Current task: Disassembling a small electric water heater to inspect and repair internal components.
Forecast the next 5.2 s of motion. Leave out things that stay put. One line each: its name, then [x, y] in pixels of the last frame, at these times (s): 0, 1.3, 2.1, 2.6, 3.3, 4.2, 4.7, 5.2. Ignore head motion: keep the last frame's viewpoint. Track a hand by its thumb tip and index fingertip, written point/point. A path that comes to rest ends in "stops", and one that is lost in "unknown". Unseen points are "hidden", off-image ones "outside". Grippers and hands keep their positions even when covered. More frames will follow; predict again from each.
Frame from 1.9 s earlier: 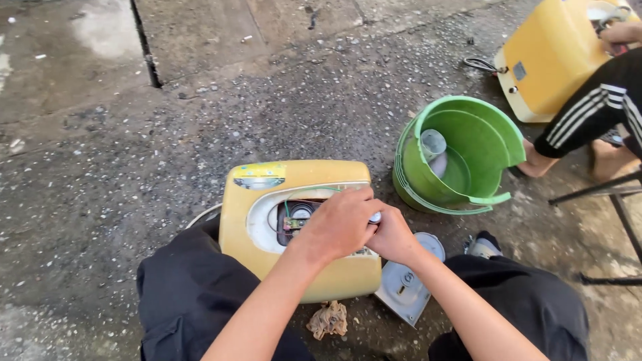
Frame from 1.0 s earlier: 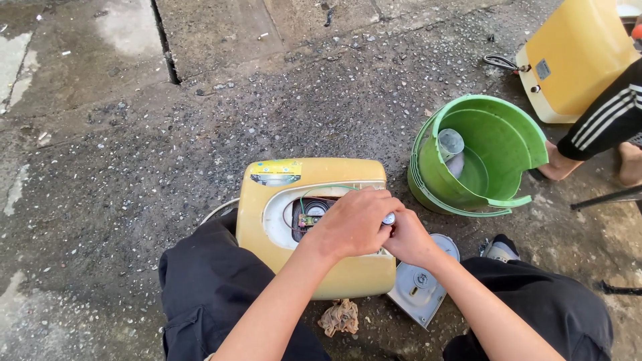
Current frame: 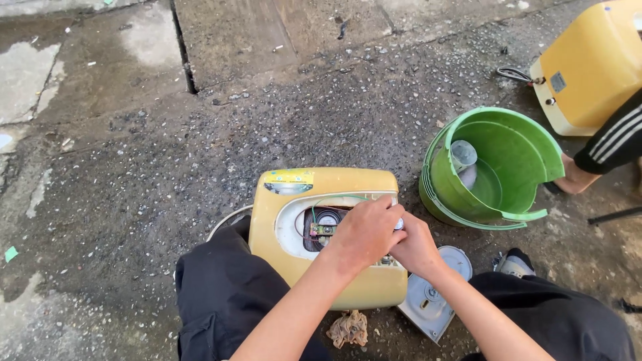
screwdriver with dark handle: [398, 224] [397, 238] [394, 239] [388, 235] hidden hidden hidden [252, 241]
left hand: [402, 233]/[396, 223] [395, 243]/[397, 232] [391, 244]/[399, 238] [386, 241]/[387, 233] [373, 242]/[373, 230] unknown
right hand: [382, 241]/[390, 231] [379, 246]/[385, 239] [374, 246]/[380, 241] [373, 244]/[377, 238] [378, 245]/[375, 238] [456, 293]/[456, 291] [456, 283]/[459, 279] [478, 266]/[476, 254]

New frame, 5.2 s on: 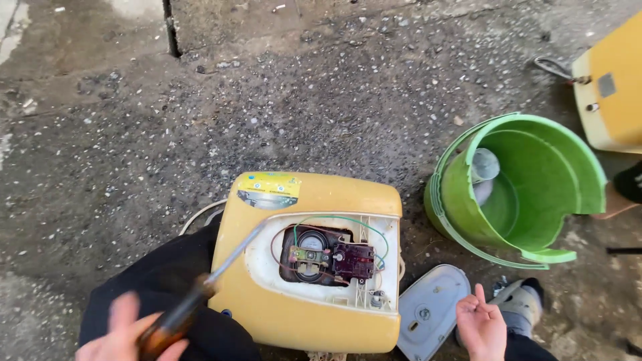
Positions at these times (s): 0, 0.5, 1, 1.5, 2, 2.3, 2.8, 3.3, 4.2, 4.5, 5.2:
screwdriver with dark handle: [204, 287] [371, 225] [367, 215] [371, 211] [373, 209] [374, 209] [322, 199] [324, 186] [355, 205] [355, 222] [402, 243]
small metal screw: [473, 309] [450, 297] [402, 265] [361, 238] hidden hidden hidden hidden hidden hidden hidden
left hand: [199, 335]/[181, 277] [353, 252]/[348, 248] [351, 234]/[341, 224] [357, 230]/[339, 222] [355, 229]/[342, 221] [354, 226]/[344, 220] [303, 206]/[304, 205] [344, 203]/[336, 185] [374, 222]/[365, 205] [371, 237]/[375, 216] [406, 259]/[389, 236]
right hand: [479, 304]/[478, 286] [457, 301]/[444, 276] [407, 253]/[407, 241] [366, 240]/[365, 242] [369, 245]/[360, 245] [365, 243]/[359, 229] [369, 247]/[360, 225] [367, 246]/[372, 227] [370, 244]/[364, 218] [369, 247]/[365, 229] [382, 252]/[393, 258]

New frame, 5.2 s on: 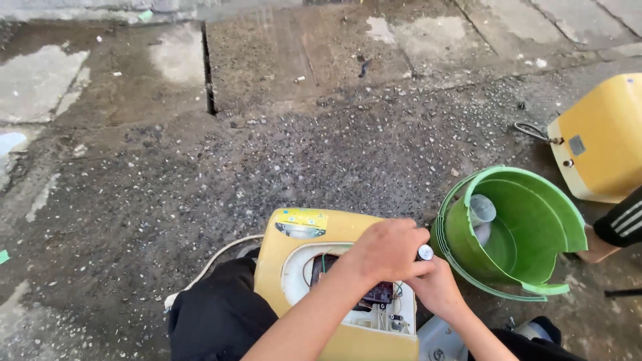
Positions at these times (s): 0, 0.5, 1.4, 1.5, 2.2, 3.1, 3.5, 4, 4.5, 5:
screwdriver with dark handle: [424, 254] [418, 252] [424, 242] [425, 241] [421, 245] [415, 242] [417, 239] [421, 237] [421, 242] [422, 246]
left hand: [428, 265]/[413, 250] [411, 259]/[410, 253] [424, 250]/[440, 237] [428, 245]/[431, 237] [426, 252]/[424, 242] [413, 251]/[422, 241] [418, 246]/[411, 240] [422, 244]/[419, 237] [416, 246]/[413, 240] [410, 251]/[418, 246]
right hand: [404, 272]/[413, 277] [407, 270]/[406, 268] [411, 262]/[404, 259] [409, 263]/[411, 262] [404, 269]/[409, 269] [403, 267]/[402, 264] [404, 262]/[410, 261] [396, 266]/[400, 265] [402, 260]/[407, 262] [400, 267]/[415, 269]

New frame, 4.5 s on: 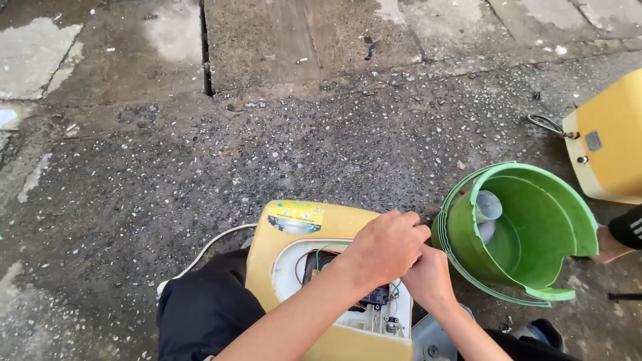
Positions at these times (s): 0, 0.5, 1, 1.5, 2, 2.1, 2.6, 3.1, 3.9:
screwdriver with dark handle: [425, 250] [425, 254] [423, 252] [421, 250] [419, 248] [418, 249] [416, 251] [414, 253] [382, 267]
left hand: [419, 254]/[416, 247] [412, 259]/[421, 254] [403, 259]/[408, 257] [412, 260]/[433, 243] [418, 265]/[418, 246] [416, 257]/[413, 249] [417, 264]/[425, 252] [413, 263]/[428, 240] [379, 276]/[380, 263]
right hand: [402, 264]/[408, 266] [401, 272]/[416, 275] [398, 271]/[405, 272] [393, 273]/[399, 275] [395, 275]/[400, 275] [390, 275]/[395, 274] [397, 275]/[401, 273] [398, 274]/[401, 270] outside

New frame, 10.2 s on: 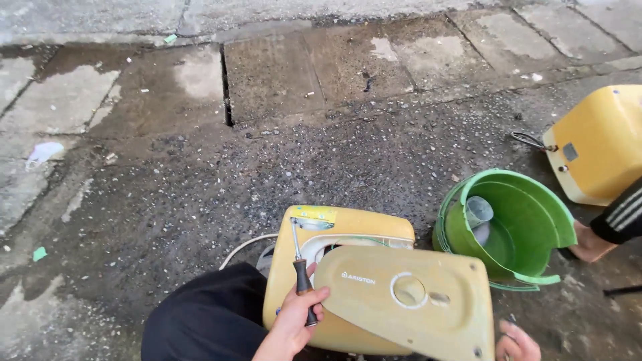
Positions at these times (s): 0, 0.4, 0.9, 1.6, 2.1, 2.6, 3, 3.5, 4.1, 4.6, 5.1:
screwdriver with dark handle: [300, 266] [294, 260] [309, 254] [284, 245] [289, 242] [290, 242] [318, 238] [316, 236] [318, 233] stops
beige heater cover panel with grey underside: [404, 299] [370, 275] [367, 271] [364, 268] [363, 265] [363, 265] [364, 264] [361, 267] [358, 266] [362, 267] [364, 267]
left hand: [327, 290]/[315, 266] [318, 278]/[303, 281] [319, 267]/[305, 281] [313, 258]/[281, 264] [319, 256]/[284, 262] [321, 258]/[284, 259] [342, 261]/[308, 253] [337, 260]/[309, 254] [323, 253]/[309, 253] stops
right hand: [506, 343]/[495, 350] [431, 272]/[429, 276] [411, 268]/[419, 290] [408, 266]/[426, 290] [408, 265]/[425, 288] [409, 261]/[419, 278] [421, 268]/[426, 274] [368, 270]/[374, 265] [375, 260]/[378, 261] [394, 261]/[382, 249] [394, 256]/[385, 251]

